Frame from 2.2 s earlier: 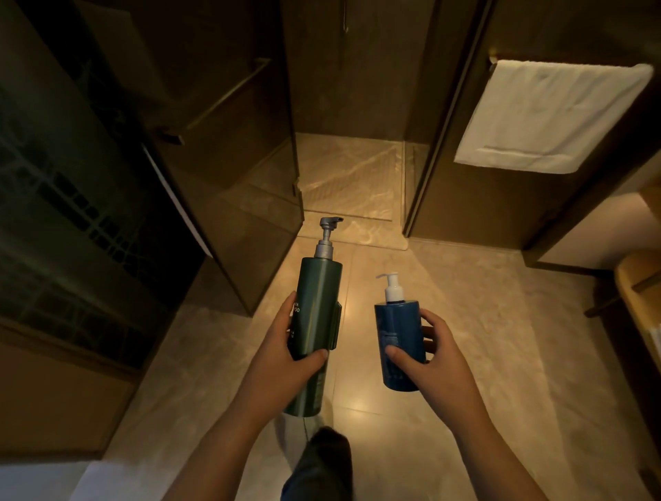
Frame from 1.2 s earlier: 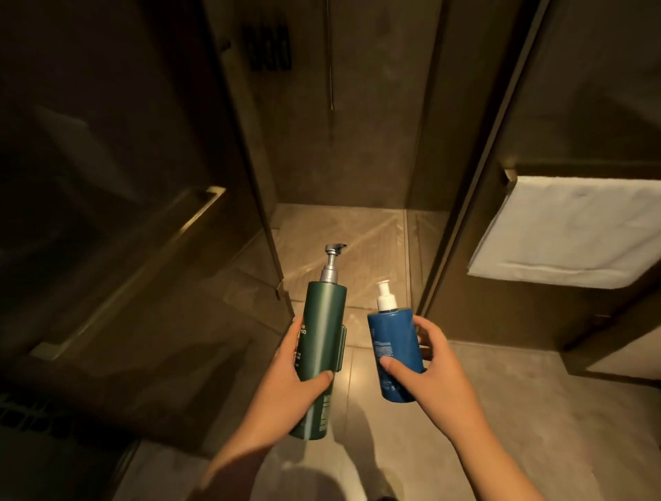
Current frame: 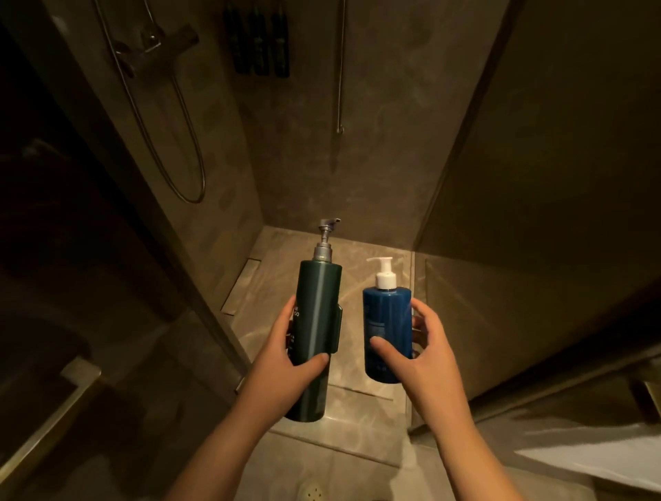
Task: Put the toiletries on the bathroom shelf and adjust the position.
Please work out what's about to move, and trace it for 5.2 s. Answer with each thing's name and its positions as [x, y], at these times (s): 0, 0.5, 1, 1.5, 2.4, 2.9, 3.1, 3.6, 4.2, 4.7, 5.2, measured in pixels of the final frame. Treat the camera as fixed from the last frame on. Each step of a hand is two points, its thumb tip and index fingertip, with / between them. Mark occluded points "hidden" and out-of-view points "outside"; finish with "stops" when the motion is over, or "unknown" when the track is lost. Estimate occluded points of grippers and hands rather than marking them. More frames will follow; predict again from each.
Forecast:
green shampoo pump bottle: [315, 330] [327, 203] [276, 131] [238, 92] [145, 26] outside outside outside outside outside outside
blue bottle with white pump: [387, 329] [372, 184] [311, 100] [267, 62] outside outside outside outside outside outside outside
left hand: [328, 353]/[294, 289] [337, 229]/[306, 184] [288, 151]/[257, 118] [251, 113]/[216, 80] [169, 46]/outside outside outside outside outside [20, 3]/outside outside
right hand: [372, 337]/[409, 294] [361, 201]/[381, 177] [305, 126]/[319, 102] [266, 95]/[275, 73] [174, 26]/outside outside outside outside [41, 1]/outside [42, 10]/outside [22, 5]/outside

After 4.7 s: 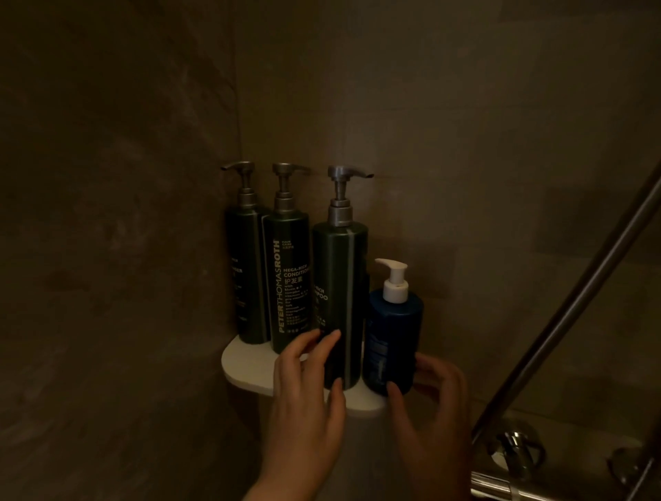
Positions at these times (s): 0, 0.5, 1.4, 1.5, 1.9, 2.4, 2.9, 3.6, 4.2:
green shampoo pump bottle: [339, 294] [337, 279] [328, 282] stops
blue bottle with white pump: [391, 336] [378, 321] [338, 328] stops
green body cleanser pump bottle: [250, 265] [250, 265] [250, 265] [250, 265] [250, 265] [250, 265] [250, 271] [243, 274] [242, 281]
left hand: [344, 380]/[348, 329] [352, 375]/[350, 331] [316, 366]/[306, 317] [294, 357]/[280, 308] [268, 345]/[232, 293] [273, 327]/[226, 284] [270, 327]/[225, 284] [268, 330]/[220, 286] [265, 335]/[210, 290]
right hand: [386, 387]/[412, 354] [377, 367]/[398, 340] [368, 345]/[383, 314] [352, 327]/[365, 298] [278, 252]/[279, 226] [250, 161]/[244, 145] [251, 170]/[224, 161] [235, 169]/[214, 164] [252, 170]/[224, 167]

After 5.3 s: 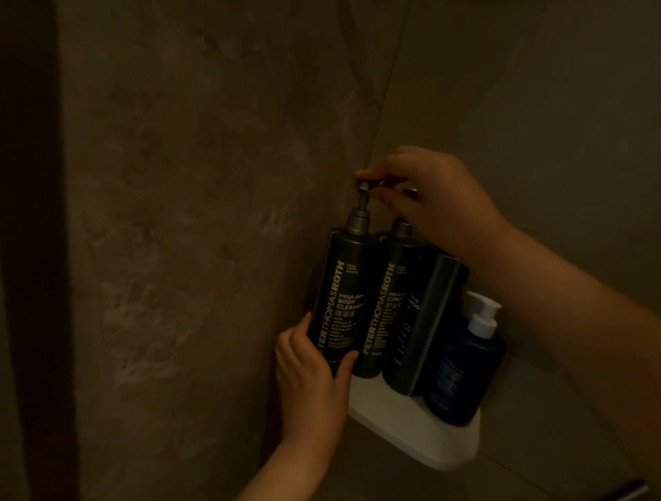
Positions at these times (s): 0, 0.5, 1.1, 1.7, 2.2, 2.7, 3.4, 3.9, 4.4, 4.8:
green body cleanser pump bottle: [344, 292] [345, 291] [346, 290] [346, 290] [345, 290] [342, 289] [344, 285] [348, 281] stops
left hand: [355, 355]/[309, 312] [353, 349]/[322, 303] [352, 353]/[313, 304] [352, 353]/[313, 305] [353, 354]/[313, 305] [341, 381]/[332, 317] [359, 365]/[329, 321] [363, 351]/[333, 306] [363, 350]/[329, 303] [363, 360]/[338, 307]
right hand: [371, 190]/[361, 179] [367, 184]/[364, 181] [376, 188]/[366, 177] [376, 187]/[364, 176] [376, 189]/[357, 172] [401, 179]/[356, 166] [396, 178]/[355, 172] [396, 182]/[358, 171] [396, 184]/[358, 173] [410, 186]/[389, 177]

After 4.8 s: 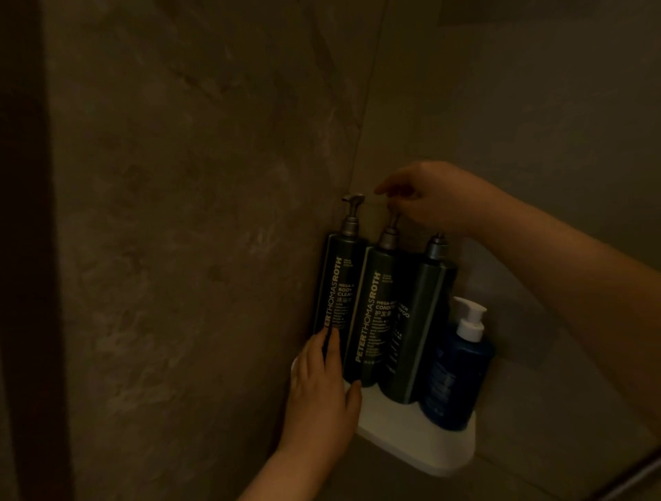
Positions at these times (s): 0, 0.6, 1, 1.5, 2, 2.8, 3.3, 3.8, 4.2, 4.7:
green conditioner pump bottle: [373, 308] [375, 308] [373, 313] [378, 321] stops
left hand: [357, 370]/[330, 319] [372, 379]/[346, 331] [377, 380]/[340, 328] [392, 373]/[347, 320] [388, 370]/[348, 318] [387, 372]/[344, 321] stops
right hand: [392, 197]/[372, 190] [402, 211]/[382, 196] [396, 207]/[380, 194] [401, 213]/[382, 199] [400, 207]/[381, 198] [390, 206]/[386, 204] [405, 200]/[388, 200] [414, 203]/[395, 198] [414, 212]/[394, 200] [405, 211]/[389, 195]

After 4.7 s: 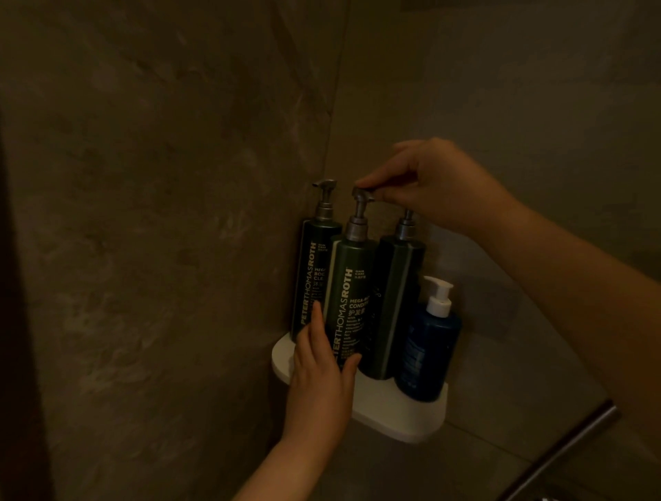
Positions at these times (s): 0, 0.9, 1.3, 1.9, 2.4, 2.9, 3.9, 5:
green shampoo pump bottle: [393, 301] [393, 301] [393, 301] [393, 301] [393, 301] [393, 301] [393, 301] [391, 316]
green conditioner pump bottle: [348, 303] [348, 303] [348, 302] [351, 296] [349, 292] [350, 288] stops
left hand: [361, 349]/[316, 304] [357, 356]/[316, 310] [350, 364]/[326, 317] [352, 353]/[327, 302] [353, 344]/[330, 295] [354, 337]/[331, 289] [368, 356]/[360, 314] [394, 367]/[363, 309]
right hand: [371, 194]/[355, 180] [368, 193]/[354, 181] [371, 191]/[356, 183] [382, 189]/[369, 189] [386, 183]/[367, 185] [391, 184]/[369, 183] [420, 187]/[400, 186] [421, 207]/[400, 193]

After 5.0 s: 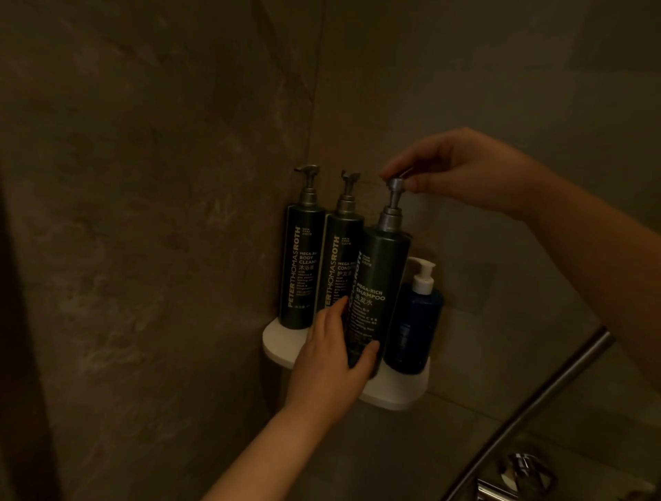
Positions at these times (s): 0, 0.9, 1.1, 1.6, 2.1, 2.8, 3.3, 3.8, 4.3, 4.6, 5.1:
green shampoo pump bottle: [376, 294] [376, 295] [376, 295] [374, 294] [373, 295] [372, 294] [367, 292] stops
left hand: [379, 341]/[350, 289] [385, 346]/[354, 292] [385, 347]/[351, 292] [385, 347]/[346, 290] [383, 348]/[346, 291] [382, 347]/[344, 291] [376, 341]/[343, 295] [376, 338]/[333, 289] stops
right hand: [402, 189]/[381, 175] [398, 177]/[382, 175] [394, 177]/[381, 175] [397, 174]/[385, 170] [413, 189]/[391, 174] [401, 187]/[387, 170] [398, 190]/[384, 172] [390, 189]/[379, 170] [384, 186]/[376, 169] [383, 183]/[376, 169] [384, 222]/[392, 195]

